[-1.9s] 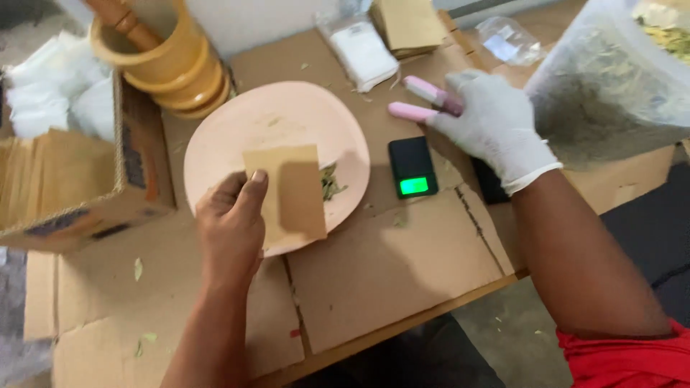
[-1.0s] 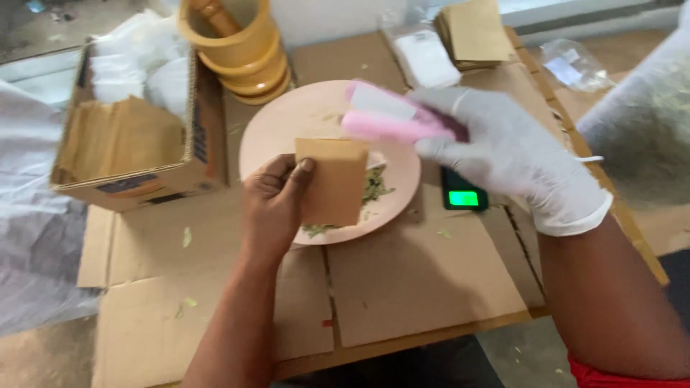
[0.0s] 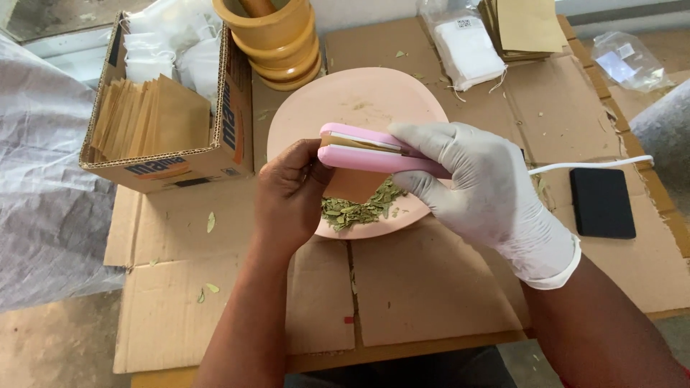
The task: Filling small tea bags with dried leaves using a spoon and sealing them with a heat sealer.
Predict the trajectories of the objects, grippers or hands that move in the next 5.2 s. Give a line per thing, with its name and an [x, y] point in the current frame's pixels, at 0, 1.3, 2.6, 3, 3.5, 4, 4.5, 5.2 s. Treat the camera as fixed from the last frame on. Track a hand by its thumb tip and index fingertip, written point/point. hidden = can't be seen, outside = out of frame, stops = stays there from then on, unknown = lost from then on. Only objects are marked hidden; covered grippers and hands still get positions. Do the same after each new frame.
brown paper sachet: [354, 180] [356, 178] [358, 179] [358, 179] [358, 182] [357, 186] [361, 190] [363, 191]
left hand: [331, 156]/[341, 148] [333, 155]/[342, 144] [334, 156]/[344, 155] [335, 156]/[343, 157] [343, 163]/[337, 136] [341, 162]/[339, 142] [347, 167]/[346, 147] [349, 166]/[345, 147]
right hand: [401, 179]/[394, 128] [400, 177]/[399, 133] [401, 174]/[399, 134] [407, 170]/[398, 137] [401, 176]/[396, 138] [386, 187]/[393, 135] [389, 182]/[388, 147] [391, 176]/[402, 165]

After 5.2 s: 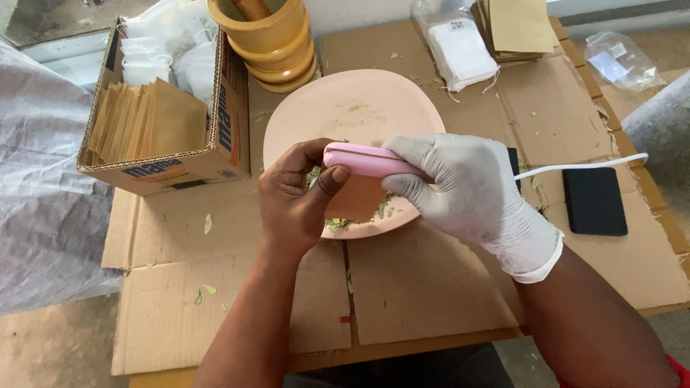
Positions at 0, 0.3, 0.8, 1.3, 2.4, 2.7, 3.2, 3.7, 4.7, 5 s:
left hand: [343, 166]/[340, 148] [346, 171]/[343, 143] [358, 185]/[349, 183] [357, 185]/[354, 179] [357, 184]/[350, 185] [356, 184]/[350, 185] [357, 184]/[351, 182] [357, 185]/[355, 178] [358, 184]/[355, 177] [358, 184]/[352, 182]
right hand: [385, 176]/[395, 165] [385, 174]/[389, 159] [390, 168]/[401, 163] [392, 167]/[398, 162] [393, 168]/[390, 153] [391, 169]/[392, 155] [393, 167]/[393, 156] [391, 168]/[392, 154] [391, 166]/[385, 147] [393, 167]/[390, 150]

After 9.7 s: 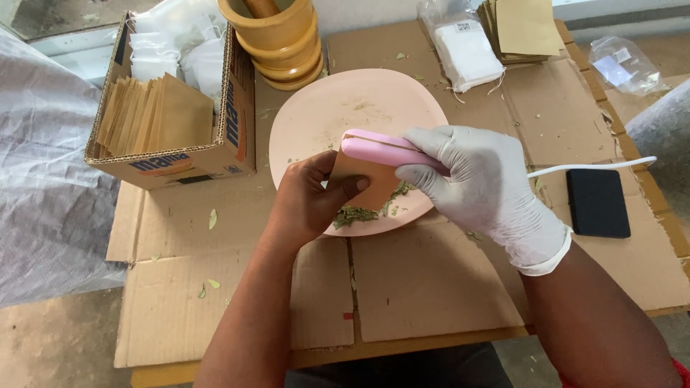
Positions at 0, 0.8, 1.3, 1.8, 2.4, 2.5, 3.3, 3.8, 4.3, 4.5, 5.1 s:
pink heat sealer: [401, 152] [401, 153] [402, 153] [401, 153] [454, 105] [464, 99] [523, 85] [533, 114] [552, 120] stops
brown paper sachet: [365, 177] [366, 178] [366, 177] [366, 178] [359, 161] [356, 160] [349, 156] [352, 156] [345, 148] [335, 135] [337, 148]
left hand: [364, 181]/[359, 179] [364, 180]/[362, 176] [364, 182]/[362, 175] [366, 181]/[362, 175] [355, 171]/[351, 159] [353, 168]/[342, 169] [347, 162]/[348, 149] [360, 157]/[354, 151] [345, 155]/[337, 142] [338, 150]/[326, 133] [305, 136]/[302, 130]
right hand: [400, 165]/[395, 147] [398, 167]/[398, 149] [399, 167]/[396, 148] [400, 169]/[394, 142] [447, 125]/[438, 74] [451, 120]/[466, 97] [526, 103]/[541, 101] [535, 124]/[553, 116] [422, 144]/[421, 110] [379, 163]/[374, 125] [363, 166]/[359, 149]

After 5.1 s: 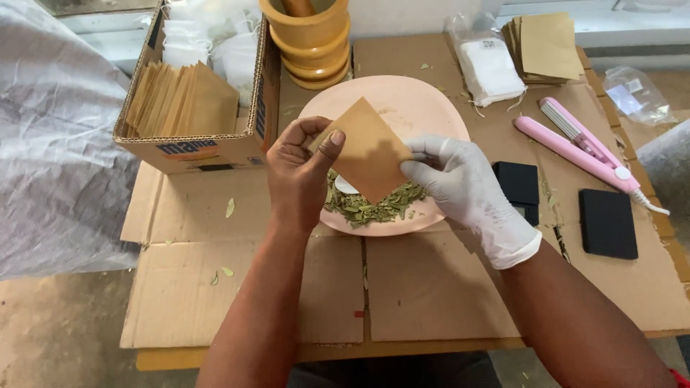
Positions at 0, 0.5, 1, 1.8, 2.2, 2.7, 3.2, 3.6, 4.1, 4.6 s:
brown paper sachet: [364, 149] [390, 155] [391, 158] [198, 75] [168, 84] [187, 94] [198, 98] [198, 100] [206, 102] [206, 102]
left hand: [337, 133]/[333, 127] [347, 147]/[340, 121] [348, 149]/[351, 130] [162, 93]/[149, 77] [154, 92]/[151, 86] [177, 104]/[175, 102] [191, 108]/[187, 113] [191, 120]/[185, 117] [189, 96]/[181, 94] [231, 62]/[239, 44]
right hand: [387, 168]/[385, 151] [431, 143]/[435, 110] [431, 143]/[438, 114] [414, 154]/[425, 106] [412, 157]/[419, 110] [409, 156]/[415, 112] [411, 156]/[416, 113] [411, 156]/[415, 115] [412, 155]/[416, 114] [421, 159]/[426, 118]

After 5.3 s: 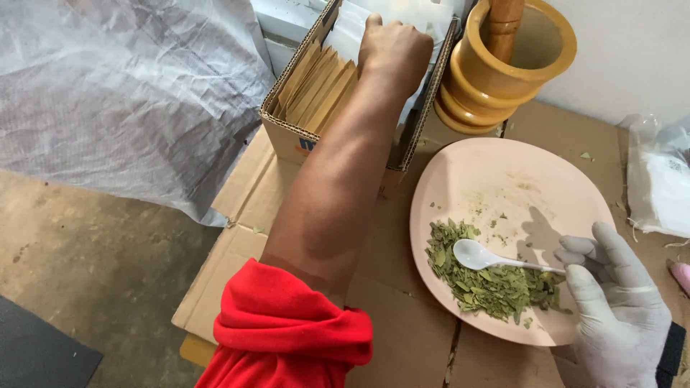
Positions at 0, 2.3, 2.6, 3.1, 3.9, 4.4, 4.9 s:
white filled tea bag: hidden [465, 22] [533, 140] [570, 259] [562, 248] [566, 247] [569, 248]
left hand: [393, 66]/[423, 46] outside/[439, 3] [527, 120]/[548, 95] [585, 246]/[604, 237] [409, 72]/[414, 61] [379, 140]/[399, 101] [372, 131]/[393, 116]

